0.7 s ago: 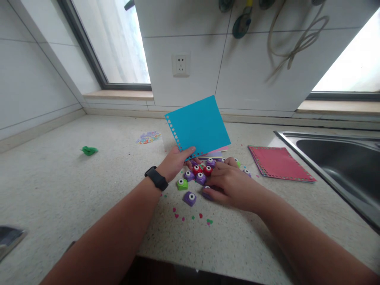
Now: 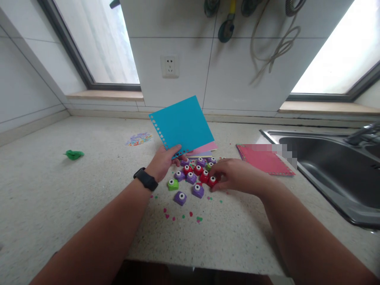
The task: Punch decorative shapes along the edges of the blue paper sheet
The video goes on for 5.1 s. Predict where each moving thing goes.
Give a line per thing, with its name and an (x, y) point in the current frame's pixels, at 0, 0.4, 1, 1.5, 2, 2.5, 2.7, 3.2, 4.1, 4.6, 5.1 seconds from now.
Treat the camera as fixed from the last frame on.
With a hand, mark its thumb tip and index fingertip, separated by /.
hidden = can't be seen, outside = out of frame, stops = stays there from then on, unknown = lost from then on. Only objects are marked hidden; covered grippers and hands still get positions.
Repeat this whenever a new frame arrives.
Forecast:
blue paper sheet: (182, 127) (182, 127) (183, 127) (179, 125) (176, 124) (172, 124) (172, 125) (174, 126) (171, 129) (185, 131) (188, 133)
red craft punch: (213, 181) (196, 187) stops
red craft punch: (204, 177) (197, 174) (207, 179) (222, 146) (231, 146) (235, 148) (233, 150) (229, 154) (229, 158) (219, 154) (214, 151)
left hand: (183, 145)/(185, 146) (183, 145)/(184, 146) (185, 147)/(185, 148) (185, 146)/(183, 147) (186, 146)/(183, 146) (186, 146)/(184, 146) (187, 147)/(184, 147) (189, 148)/(187, 148) (188, 149)/(186, 150) (190, 153)/(189, 163) (194, 154)/(193, 152)
right hand: (212, 190)/(210, 180) (204, 180)/(195, 176) (209, 180)/(207, 176) (221, 153)/(230, 149) (222, 154)/(225, 137) (221, 159)/(236, 146) (218, 160)/(232, 148) (215, 164)/(229, 151) (212, 164)/(229, 156) (207, 159)/(215, 156) (212, 152)/(211, 156)

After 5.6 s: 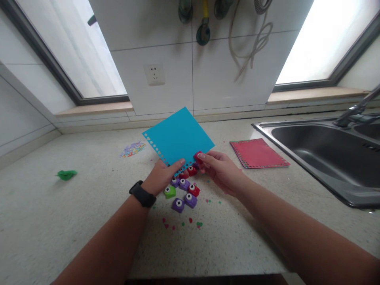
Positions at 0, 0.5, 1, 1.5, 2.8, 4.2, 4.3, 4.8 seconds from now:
blue paper sheet: (179, 140) (179, 140) (178, 139) (178, 138) (178, 137) (179, 138) (178, 138) (170, 134)
left hand: (186, 160)/(189, 163) (190, 161)/(192, 162) (190, 162)/(191, 166) (191, 162)/(191, 168) (191, 161)/(192, 166) (191, 163)/(192, 169) (190, 162)/(192, 167) (180, 154)/(184, 152)
right hand: (198, 154)/(196, 162) (195, 157)/(196, 164) (195, 157)/(197, 165) (194, 157)/(197, 164) (194, 158)/(196, 165) (192, 159)/(195, 165) (193, 158)/(195, 163) (198, 163)/(202, 170)

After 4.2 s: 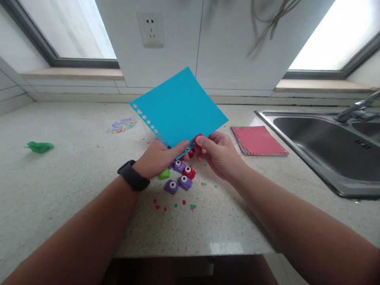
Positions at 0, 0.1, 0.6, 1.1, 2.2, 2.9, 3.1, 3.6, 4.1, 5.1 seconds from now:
blue paper sheet: (179, 111) (178, 111) (168, 106) (171, 108) (196, 114) (203, 110) (204, 109) (202, 110) stops
red craft punch: (198, 141) (198, 140) (201, 146) (202, 168) stops
left hand: (191, 142)/(191, 149) (190, 141)/(191, 147) (179, 132)/(183, 131) (174, 132)/(179, 136) (179, 134)/(181, 146) (175, 131)/(175, 143) (176, 130)/(175, 143) (176, 132)/(175, 145) (176, 135)/(176, 149) (176, 137)/(174, 150)
right hand: (194, 137)/(196, 144) (194, 136)/(196, 142) (199, 143)/(201, 152) (199, 167)/(211, 171) (221, 121)/(219, 130) (226, 120)/(222, 128) stops

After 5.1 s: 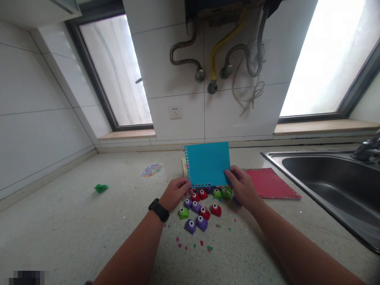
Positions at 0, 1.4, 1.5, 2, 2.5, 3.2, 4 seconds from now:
blue paper sheet: (208, 164) (207, 165) (207, 165) (203, 166) (206, 162) (201, 168) (191, 166)
left hand: (192, 182)/(191, 193) (193, 183)/(192, 191) (193, 183)/(193, 192) (198, 187)/(198, 200) (195, 181)/(202, 198) (192, 185)/(200, 192) (193, 181)/(189, 168)
right hand: (225, 171)/(225, 176) (224, 171)/(225, 176) (223, 171)/(225, 177) (221, 173)/(221, 178) (224, 171)/(223, 175) (222, 173)/(221, 178) (227, 187)/(227, 185)

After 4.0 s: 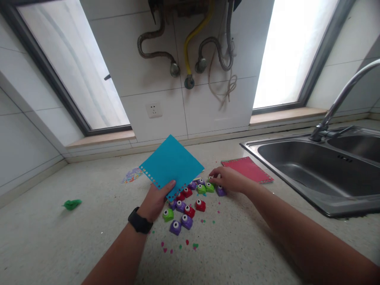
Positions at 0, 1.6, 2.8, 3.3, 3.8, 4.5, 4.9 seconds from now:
blue paper sheet: (172, 165) (157, 177) (154, 179) (153, 179) (153, 180) (157, 182) (170, 168)
green craft punch: (212, 180) (222, 189) (217, 195) (216, 198) (215, 197) (209, 186) (208, 178)
left hand: (173, 181)/(170, 167) (172, 182)/(172, 179) (174, 183)/(176, 186) (174, 183)/(175, 186) (174, 184)/(174, 185) (173, 184)/(173, 177) (174, 185)/(171, 173)
right hand: (210, 180)/(210, 178) (212, 195)/(221, 182) (204, 208)/(219, 189) (203, 210)/(217, 189) (203, 210)/(215, 190) (202, 196)/(207, 180) (203, 182)/(202, 177)

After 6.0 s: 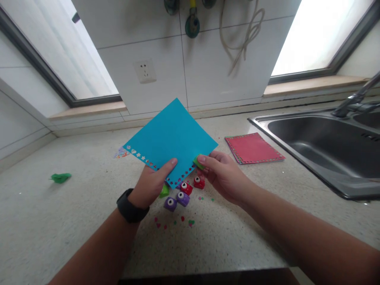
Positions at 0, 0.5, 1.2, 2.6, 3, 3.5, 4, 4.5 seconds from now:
blue paper sheet: (171, 143) (171, 142) (171, 141) (165, 137) (168, 142) (170, 144) (169, 143) (166, 142)
green craft punch: (199, 162) (199, 164) (201, 163) (206, 154) (207, 175) (207, 178) stops
left hand: (177, 158)/(174, 146) (178, 158)/(176, 147) (179, 160)/(180, 149) (171, 155)/(171, 144) (169, 156)/(171, 145) (169, 158)/(173, 147) (168, 157)/(171, 144) (167, 156)/(169, 145)
right hand: (197, 157)/(199, 163) (194, 159)/(195, 164) (195, 159)/(198, 164) (204, 149)/(205, 158) (201, 174)/(210, 176) (200, 179)/(211, 183) (201, 175)/(207, 177) (204, 166)/(203, 165)

